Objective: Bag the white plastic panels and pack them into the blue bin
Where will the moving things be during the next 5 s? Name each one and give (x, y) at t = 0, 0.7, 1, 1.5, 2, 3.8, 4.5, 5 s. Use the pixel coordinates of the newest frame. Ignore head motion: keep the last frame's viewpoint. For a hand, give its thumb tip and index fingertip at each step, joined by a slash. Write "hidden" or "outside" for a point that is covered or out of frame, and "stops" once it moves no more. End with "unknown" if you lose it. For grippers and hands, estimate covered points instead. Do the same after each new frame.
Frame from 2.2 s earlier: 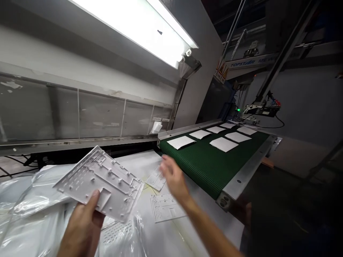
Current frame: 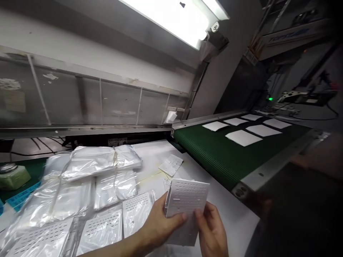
white plastic panel: (182, 212) (188, 220) (186, 221) (184, 224) (182, 218) hidden (187, 211) (189, 211)
white plastic panel: (186, 209) (190, 218) (188, 220) (186, 223) (183, 216) hidden (189, 210) (189, 210)
clear plastic bag: hidden hidden (118, 186) (120, 185) (120, 185) (131, 186) (140, 174) (162, 195)
left hand: (187, 214)/(184, 199) (183, 208)/(178, 195) (136, 184)/(131, 186) (133, 186)/(129, 188) (132, 184)/(128, 188) (129, 173)/(124, 184) (136, 175)/(129, 188) (150, 177)/(147, 195)
right hand: (197, 208)/(197, 200) (198, 223)/(199, 213) unknown

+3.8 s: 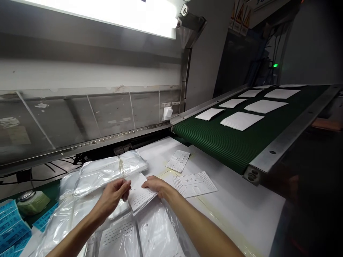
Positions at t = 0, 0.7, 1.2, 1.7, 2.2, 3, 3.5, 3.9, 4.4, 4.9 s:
white plastic panel: hidden (192, 207) (194, 206) (196, 205) (198, 203) (217, 221) (218, 224) (213, 221) (207, 218) (207, 223)
white plastic panel: hidden (196, 205) (196, 205) (197, 206) (198, 206) (217, 224) (219, 227) (213, 224) (207, 220) (207, 225)
clear plastic bag: (134, 191) (136, 179) (164, 196) (171, 213) (197, 196) (218, 203) (221, 206) (215, 205) (211, 211) (207, 241)
left hand: (129, 179)/(128, 191) (131, 181)/(128, 195) (147, 180)/(148, 198) (151, 194)/(148, 180) (192, 198)/(194, 191) (211, 214)/(213, 206) (211, 211)/(209, 206) (210, 212)/(210, 206) (207, 217)/(205, 197) (199, 239)/(198, 220)

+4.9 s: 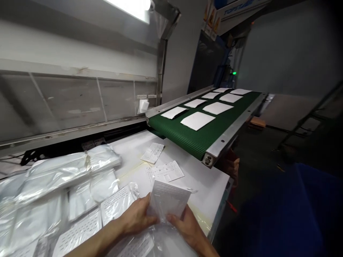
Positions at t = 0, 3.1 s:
clear plastic bag: (166, 218) (118, 204)
white plastic panel: (198, 120) (93, 194)
white plastic panel: (174, 112) (157, 107)
left hand: (160, 218)/(161, 202) (72, 177)/(93, 180)
right hand: (168, 212)/(168, 200) (161, 105)/(163, 103)

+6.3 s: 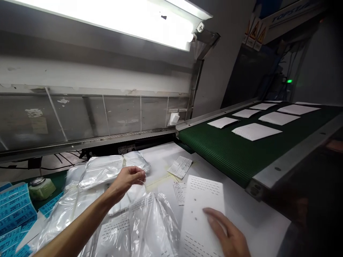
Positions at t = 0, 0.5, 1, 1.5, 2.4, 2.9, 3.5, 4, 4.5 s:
white plastic panel: (202, 218) (167, 210) (192, 209) (167, 227) (195, 212) (200, 224) (199, 223) (205, 222) (185, 213)
white plastic panel: (203, 216) (169, 209) (194, 208) (171, 228) (195, 215) (199, 226) (198, 226) (205, 224) (185, 213)
clear plastic bag: (129, 194) (156, 222) (158, 222) (166, 199) (189, 187) (197, 198) (197, 216) (199, 236) (190, 236)
left hand: (146, 172)/(146, 177) (163, 196)/(163, 205) (166, 194)/(165, 190) (174, 181)/(182, 187) (212, 206)/(212, 203) (221, 212)/(218, 200) (217, 235)/(219, 223) (215, 233)/(217, 218) (171, 205)/(167, 198)
right hand: (212, 214)/(205, 210) (174, 201)/(166, 208) (201, 198)/(197, 194) (215, 251)/(206, 239) (231, 234)/(229, 207) (244, 227)/(235, 218) (249, 242)/(238, 214) (227, 252)/(228, 224) (194, 212)/(197, 199)

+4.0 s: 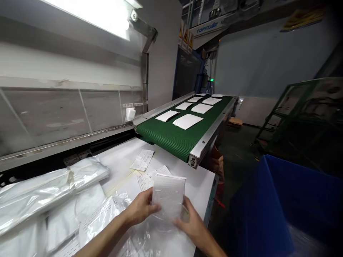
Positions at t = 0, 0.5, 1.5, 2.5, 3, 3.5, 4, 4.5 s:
white plastic panel: (168, 197) (151, 198) (162, 192) (147, 208) (147, 208) hidden hidden hidden
white plastic panel: (168, 198) (151, 198) (162, 192) (147, 208) (147, 208) hidden hidden hidden
clear plastic bag: (165, 211) (157, 215) (169, 199) (150, 212) (150, 212) hidden hidden hidden
white plastic panel: (167, 115) (167, 115) (167, 115) (167, 115) (167, 115) (160, 117) (155, 113) (103, 181)
left hand: (164, 206)/(166, 193) (117, 203)/(119, 195) outside/(72, 254) (127, 198)/(130, 197) (141, 147)/(140, 146) (164, 122)/(162, 119) (150, 109)/(149, 111) (83, 160)/(103, 166)
right hand: (174, 215)/(176, 193) (142, 198)/(150, 184) (167, 210)/(165, 202) (165, 171)/(168, 167) (172, 173)/(173, 174) (157, 159)/(161, 164) (169, 124)/(172, 123) unknown

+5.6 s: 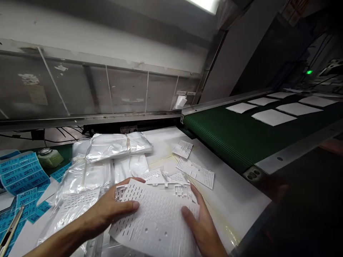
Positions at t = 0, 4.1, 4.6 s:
left hand: (139, 199)/(142, 179) (139, 150)/(139, 149) (155, 142)/(152, 144)

